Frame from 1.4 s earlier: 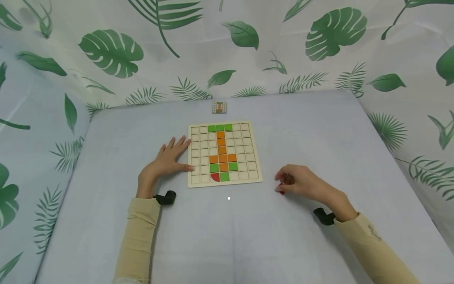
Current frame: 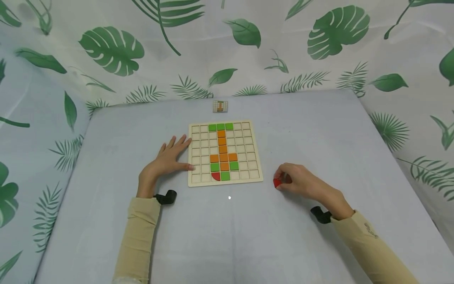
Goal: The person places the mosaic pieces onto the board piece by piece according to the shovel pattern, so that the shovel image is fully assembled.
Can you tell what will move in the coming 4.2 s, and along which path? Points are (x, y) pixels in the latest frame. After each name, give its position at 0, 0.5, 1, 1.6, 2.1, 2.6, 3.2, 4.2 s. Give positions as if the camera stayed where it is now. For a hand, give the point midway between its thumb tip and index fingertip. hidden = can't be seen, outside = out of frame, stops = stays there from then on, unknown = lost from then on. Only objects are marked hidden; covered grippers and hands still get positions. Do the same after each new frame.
red quarter-circle mosaic piece: (277, 182) (270, 179) (254, 167) (241, 161) (238, 163) (238, 163) (234, 171) (234, 175)
right hand: (285, 184) (277, 179) (261, 168) (248, 162) (245, 163) (243, 165) (242, 172) (239, 174)

